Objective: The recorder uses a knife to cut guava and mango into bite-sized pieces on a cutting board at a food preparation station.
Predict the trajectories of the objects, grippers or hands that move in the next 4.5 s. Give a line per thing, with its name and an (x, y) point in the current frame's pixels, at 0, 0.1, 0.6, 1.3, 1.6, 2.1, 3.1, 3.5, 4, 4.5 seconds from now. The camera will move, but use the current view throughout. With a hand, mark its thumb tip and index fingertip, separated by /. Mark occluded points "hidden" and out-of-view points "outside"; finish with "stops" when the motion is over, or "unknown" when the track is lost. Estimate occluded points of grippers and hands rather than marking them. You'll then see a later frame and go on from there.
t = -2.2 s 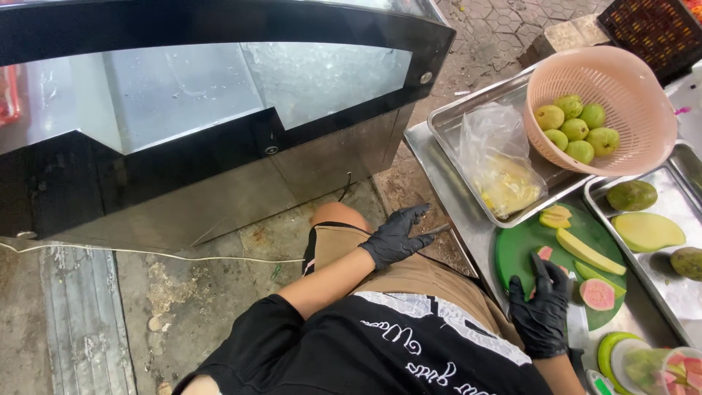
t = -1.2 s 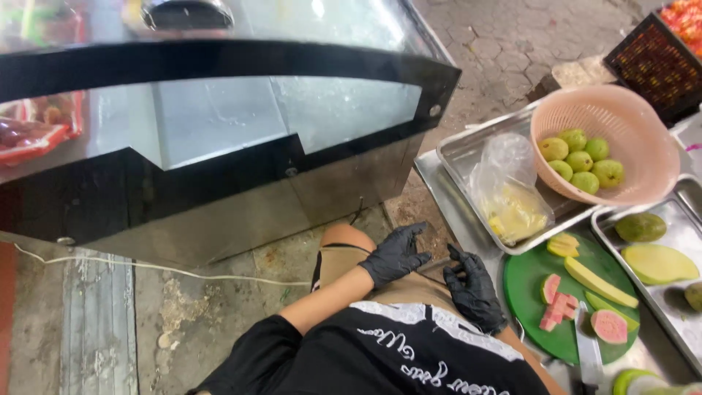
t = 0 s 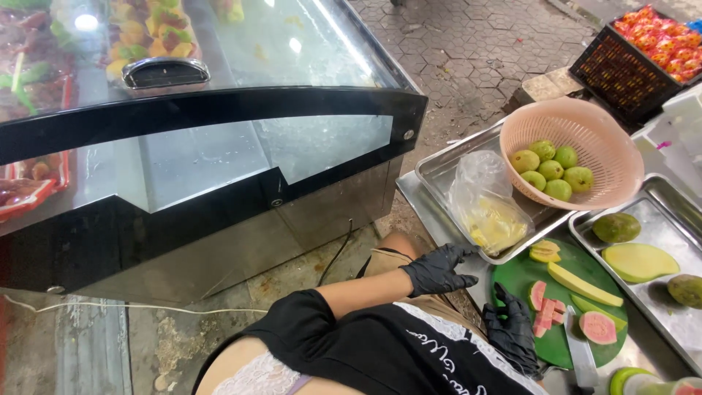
black-handled kitchen knife: (581, 357) (581, 357) (581, 357) (581, 357) (581, 357) (574, 338) (571, 350) (551, 342) (581, 342) outside
bunch of pink guava chunks: (547, 315) (547, 315) (547, 315) (547, 315) (547, 315) (543, 302) (534, 290) (537, 283) (569, 292) (659, 366)
left hand: (474, 280)/(476, 245) (483, 283)/(486, 248) (486, 298)/(503, 265) (500, 310)/(537, 290) (493, 303)/(529, 270) (493, 314)/(535, 275) (514, 291)/(522, 286) (522, 283)/(527, 279) (550, 292)/(560, 289) (642, 369)/(650, 360)
right hand: (486, 307)/(498, 283) (492, 311)/(506, 287) (499, 329)/(518, 311) (532, 387)/(552, 372) (520, 382)/(538, 368) (531, 360)/(558, 348) (532, 384)/(548, 362) (530, 365)/(528, 349) (553, 359)/(554, 341) outside

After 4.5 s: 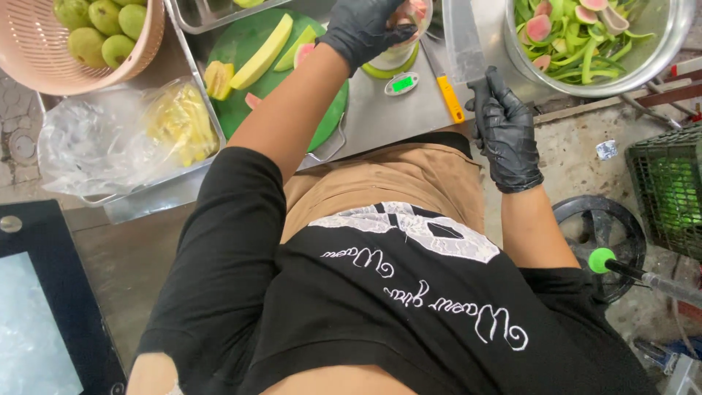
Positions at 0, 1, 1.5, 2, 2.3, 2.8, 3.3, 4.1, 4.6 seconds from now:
black-handled kitchen knife: (467, 57) (454, 59) (452, 59) (450, 51) (458, 51) (477, 43) (476, 53) (510, 56) (514, 57)
small green-skinned guava piece: hidden hidden hidden hidden hidden hidden (281, 99) (355, 4) hidden
right hand: (485, 101)/(487, 72) (477, 106)/(476, 69) (482, 104)/(479, 68) (480, 90)/(479, 54) (490, 91)/(486, 53) (502, 88)/(508, 51) (469, 108)/(486, 81) (484, 129)/(532, 85) (484, 124)/(530, 78)

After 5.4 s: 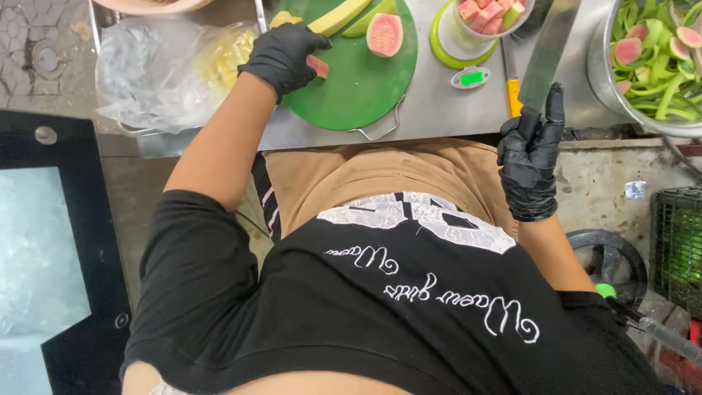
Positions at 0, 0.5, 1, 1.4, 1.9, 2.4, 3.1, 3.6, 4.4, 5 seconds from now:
black-handled kitchen knife: (542, 71) (579, 82) (625, 112) (624, 104) (621, 109) (476, 98) (473, 95) (409, 80) (395, 83) (380, 73)
small pink guava piece: (317, 67) (369, 30) outside outside hidden hidden hidden hidden hidden hidden
small peeled yellow mango: (284, 20) (284, 20) (284, 20) (284, 20) (284, 20) (284, 20) (302, 10) (348, 35) (353, 41) (349, 56)
left hand: (324, 61)/(330, 42) (370, 45)/(380, 19) (512, 9)/outside outside (525, 6)/(525, 6) (313, 10)/outside (305, 27)/outside (302, 23)/outside (392, 60)/(362, 17) (347, 34)/(368, 0)
right hand: (511, 138)/(556, 95) (536, 149)/(585, 106) (568, 175)/(629, 138) (566, 173)/(629, 133) (564, 177)/(622, 136) (486, 154)/(495, 109) (480, 150)/(488, 108) (430, 140)/(438, 79) (419, 127)/(409, 71) (400, 121)/(400, 70)

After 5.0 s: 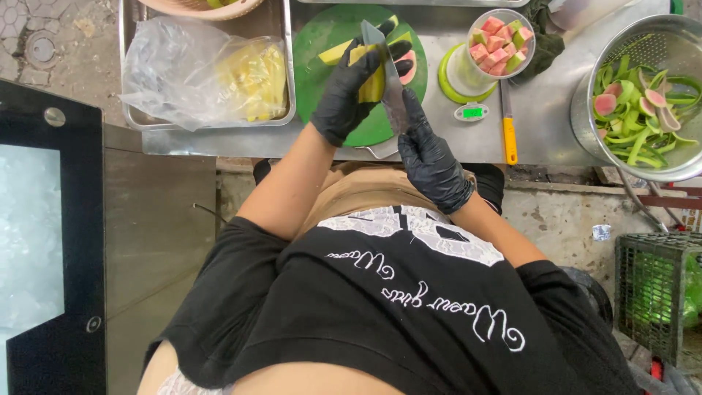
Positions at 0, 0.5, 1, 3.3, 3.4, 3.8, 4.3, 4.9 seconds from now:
black-handled kitchen knife: (392, 93) (379, 108) (412, 63) hidden hidden (533, 65) (495, 101) (460, 134)
small peeled yellow mango: (369, 75) (361, 94) (386, 96) (393, 113) (396, 112) (475, 98) (557, 109) (671, 125)
left hand: (369, 55)/(387, 28) (343, 72)/(361, 75) (369, 77)/(379, 74) (382, 81)/(389, 92) (374, 78)/(390, 84) (445, 91)/(459, 73) (338, 104)/(333, 71) (298, 53)/(292, 25)
right hand: (405, 140)/(410, 92) (392, 141)/(382, 103) (389, 106)/(428, 56) unknown

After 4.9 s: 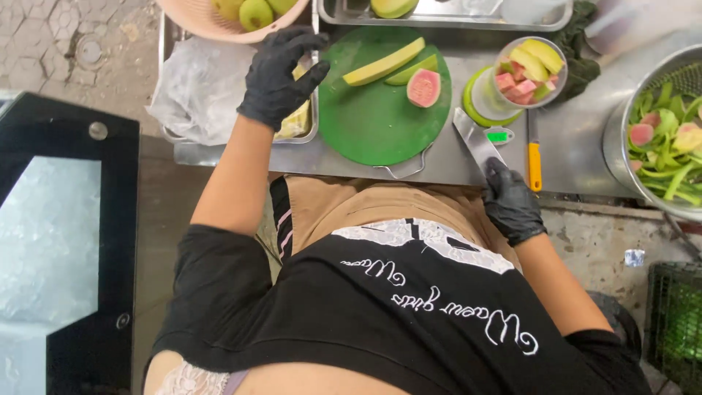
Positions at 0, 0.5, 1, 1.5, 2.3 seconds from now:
black-handled kitchen knife: (479, 146) (493, 162) (553, 152) (547, 127) (414, 106)
whole dark green mango: hidden outside outside outside (337, 108)
left hand: (323, 66)/(319, 41) outside outside outside (312, 101)/(346, 93)
right hand: (487, 186)/(492, 161) (495, 205)/(503, 176) (542, 196)/(559, 175) (543, 171)/(555, 152) (595, 136)/(634, 111)

